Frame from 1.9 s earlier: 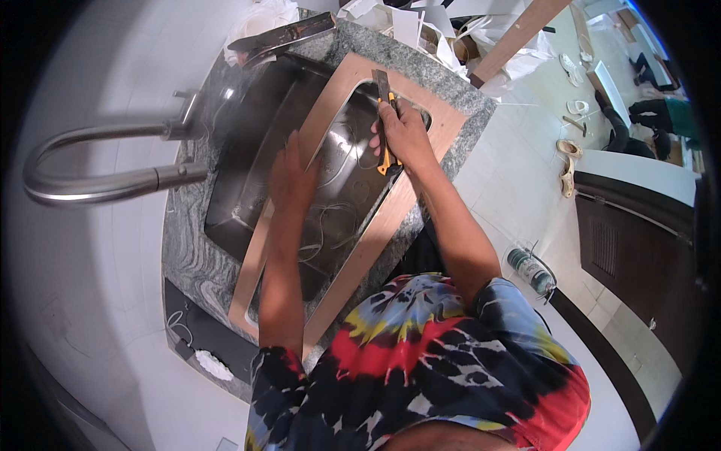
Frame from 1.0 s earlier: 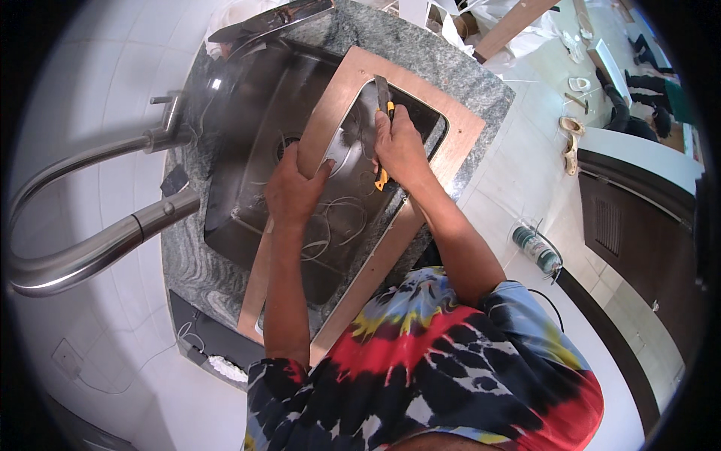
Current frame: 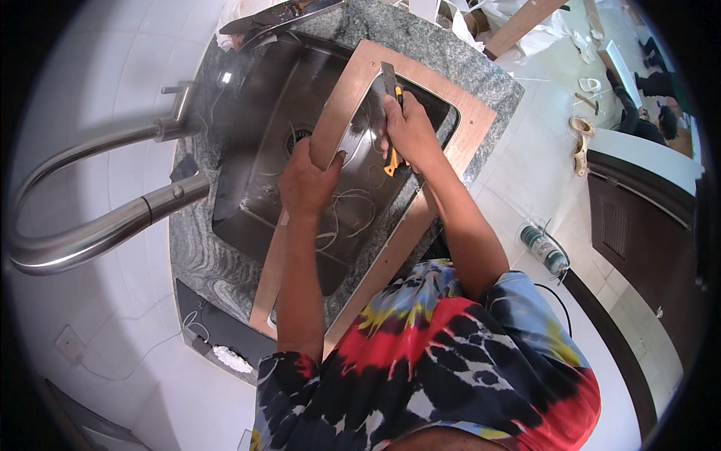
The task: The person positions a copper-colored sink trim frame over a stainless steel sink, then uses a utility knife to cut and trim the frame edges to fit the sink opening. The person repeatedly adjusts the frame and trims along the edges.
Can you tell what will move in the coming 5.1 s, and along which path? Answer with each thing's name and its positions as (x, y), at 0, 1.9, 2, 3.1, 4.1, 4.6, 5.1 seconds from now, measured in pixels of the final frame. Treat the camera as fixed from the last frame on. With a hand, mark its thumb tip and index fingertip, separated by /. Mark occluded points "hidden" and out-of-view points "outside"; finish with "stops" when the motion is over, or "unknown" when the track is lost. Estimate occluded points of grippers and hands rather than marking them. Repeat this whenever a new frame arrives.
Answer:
copper-colored wooden trim frame: (403, 237) (402, 241) (401, 240) (399, 234) (400, 224) (404, 210) (407, 215)
yellow and black utility knife: (393, 117) (395, 129) (393, 130) (386, 134) (387, 119) (379, 120) (392, 115)
left hand: (341, 156)/(312, 142) (337, 161)/(311, 144) (337, 160)/(311, 143) (330, 173)/(297, 146) (334, 153)/(298, 130) (364, 74)/(348, 68) (353, 69)/(348, 68)
right hand: (383, 98)/(386, 111) (380, 114)/(384, 125) (378, 114)/(383, 125) (372, 120)/(381, 134) (372, 102)/(377, 115) (370, 112)/(370, 111) (382, 98)/(379, 105)

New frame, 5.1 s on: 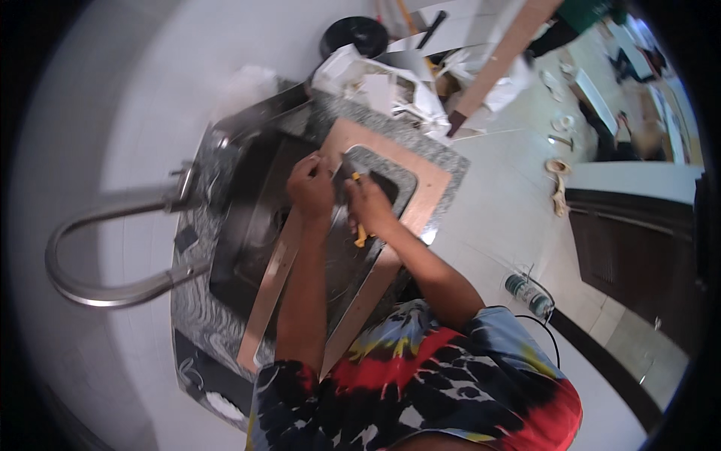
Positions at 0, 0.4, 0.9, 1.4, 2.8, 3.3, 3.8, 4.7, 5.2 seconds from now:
copper-colored wooden trim frame: (379, 277) (379, 277) (369, 279) (368, 279) (368, 255) (362, 261) (363, 266) (369, 274) (374, 265)
yellow and black utility knife: (357, 197) (356, 205) (351, 206) (349, 206) (365, 174) (363, 175) (366, 179) (370, 189) (366, 191)
left hand: (322, 159)/(319, 157) (316, 169)/(290, 155) (315, 215)/(291, 200) (314, 216)/(289, 204) (329, 163)/(323, 147) (340, 182)/(323, 151) (344, 180)/(335, 152) (332, 225)/(320, 202) (334, 229)/(319, 211)
right hand: (347, 183)/(347, 189) (343, 190)/(346, 199) (343, 193)/(347, 200) (339, 193)/(346, 199) (362, 169)/(361, 169) (362, 169)/(361, 169) (364, 172)/(364, 171) (366, 175)/(369, 177) (360, 177)/(362, 180)

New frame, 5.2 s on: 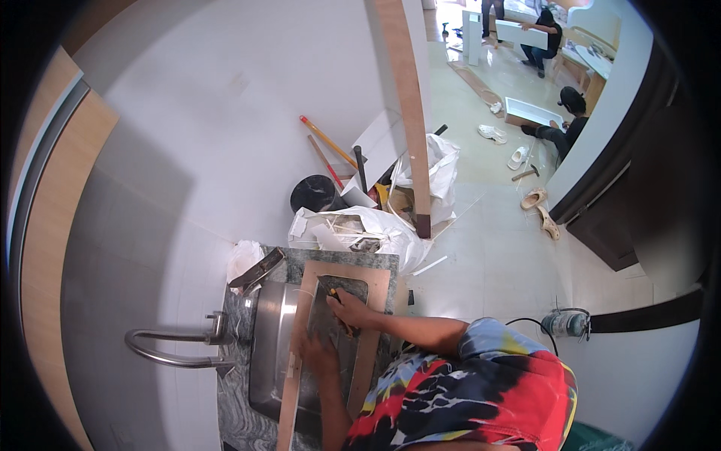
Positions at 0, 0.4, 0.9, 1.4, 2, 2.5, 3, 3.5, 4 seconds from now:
copper-colored wooden trim frame: (365, 359) (362, 356) (360, 367) (357, 371) stops
left hand: (329, 341)/(315, 331) (323, 351)/(306, 343) (316, 340)/(293, 328) (318, 336)/(302, 334) (320, 339)/(301, 329) (319, 333)/(295, 326) (314, 292)/(307, 294) (317, 288)/(315, 293) (309, 293)/(309, 296)
right hand: (328, 299)/(335, 301) (326, 300)/(332, 305) (328, 303)/(335, 308) (326, 308)/(336, 314) (325, 306)/(337, 314) (325, 294)/(337, 303) (326, 308)/(337, 313) stops

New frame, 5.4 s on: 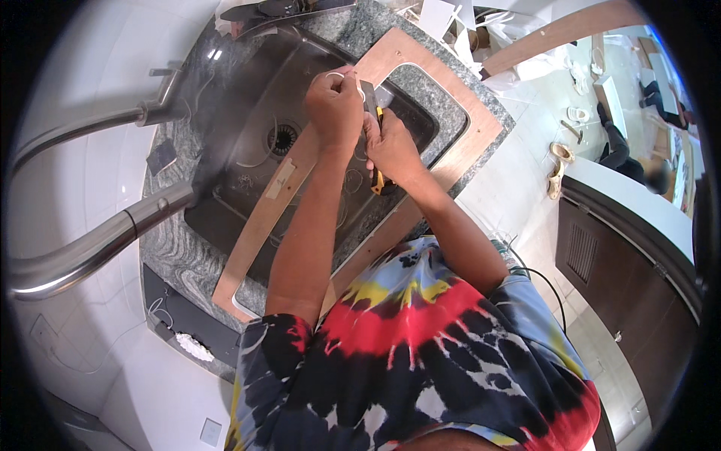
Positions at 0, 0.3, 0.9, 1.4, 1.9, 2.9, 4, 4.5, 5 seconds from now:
copper-colored wooden trim frame: (385, 235) (385, 235) (385, 235) (370, 246) (359, 253) (365, 247) (377, 232) (370, 244) (370, 244)
yellow and black utility knife: (376, 136) (379, 141) (373, 136) (379, 90) (391, 75) (382, 116) (375, 141) (376, 142) (368, 133)
thin white edge strip: (345, 77) (341, 72) (339, 65) (330, 66) (330, 66) (330, 66) (334, 75) (330, 81) (326, 74)
left hand: (350, 74)/(351, 83) (345, 73)/(347, 82) (344, 67)/(343, 72) (308, 137)/(279, 126) (373, 260)/(341, 245) (335, 221)/(312, 203) (340, 79)/(334, 77) (337, 76)/(330, 84) (331, 72)/(325, 87)
right hand: (364, 117)/(372, 129) (368, 124)/(377, 138) (362, 119)/(369, 126) (362, 72)/(380, 74) (365, 64)/(373, 67) (386, 93)/(379, 102) (362, 126)/(371, 136) (362, 123)/(371, 137) (353, 115)/(360, 127)

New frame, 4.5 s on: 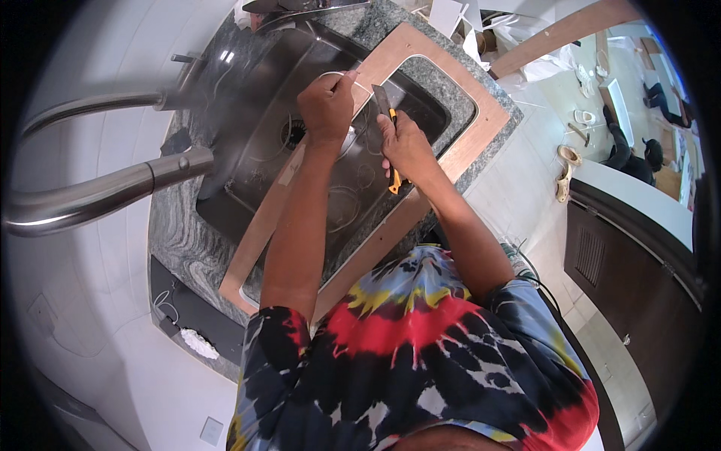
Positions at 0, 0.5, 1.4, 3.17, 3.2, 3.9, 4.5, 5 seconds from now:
yellow and black utility knife: (391, 138) (382, 129) (381, 137) (370, 154) (369, 153) (374, 150) (371, 160) (363, 153)
thin white edge strip: (347, 77) (343, 71) (334, 75) (326, 88) (328, 84) (332, 64) (322, 79) (315, 82)
left hand: (354, 73)/(347, 80) (348, 69)/(342, 83) (339, 68)/(335, 80) (359, 101)/(337, 104) (362, 101)/(342, 103) (342, 86)/(334, 81) (334, 94)/(328, 93) (328, 94)/(324, 95)
right hand: (378, 118)/(385, 132) (369, 110)/(375, 123) (367, 116)/(375, 131) (356, 130)/(364, 141) (356, 131)/(364, 142) (361, 132)/(369, 143) (355, 142)/(366, 155) (347, 134)/(357, 147)

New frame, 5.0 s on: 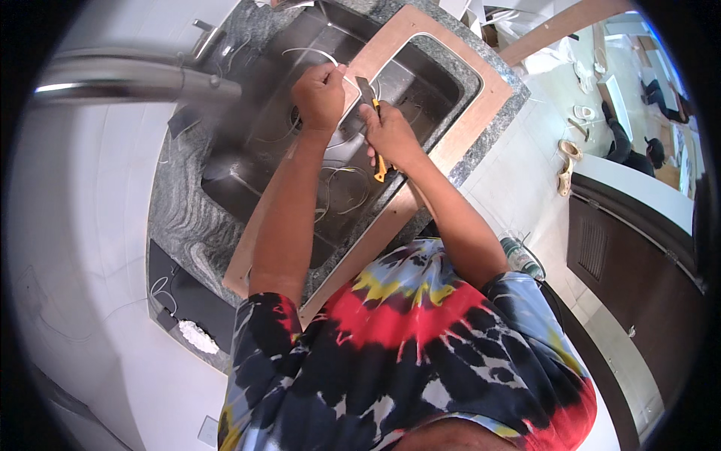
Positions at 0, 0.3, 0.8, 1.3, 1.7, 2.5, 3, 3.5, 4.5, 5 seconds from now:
yellow and black utility knife: (376, 127) (378, 138) (376, 134) (373, 135) (379, 133) (373, 136) (367, 133) (388, 139) (380, 138) (368, 151)
thin white edge strip: (330, 58) (330, 59) (325, 62) (324, 62) (328, 67) (320, 70) (313, 59) (317, 52) (320, 45) (315, 70)
left hand: (342, 69)/(338, 71) (340, 67)/(336, 71) (334, 66)/(334, 74) (333, 64)/(336, 71) (335, 91)/(308, 84) (357, 83)/(349, 85) (348, 80)/(342, 88) (364, 77)/(361, 71) (353, 87)/(348, 87) (343, 90)/(333, 101)
right hand: (361, 107)/(370, 122) (365, 120)/(372, 135) (361, 117)/(369, 130) (357, 120)/(367, 133) (367, 113)/(368, 126) (361, 117)/(366, 128) (356, 119)/(361, 129) (369, 106)/(371, 99) (368, 115)/(367, 128) (359, 133)/(364, 146)

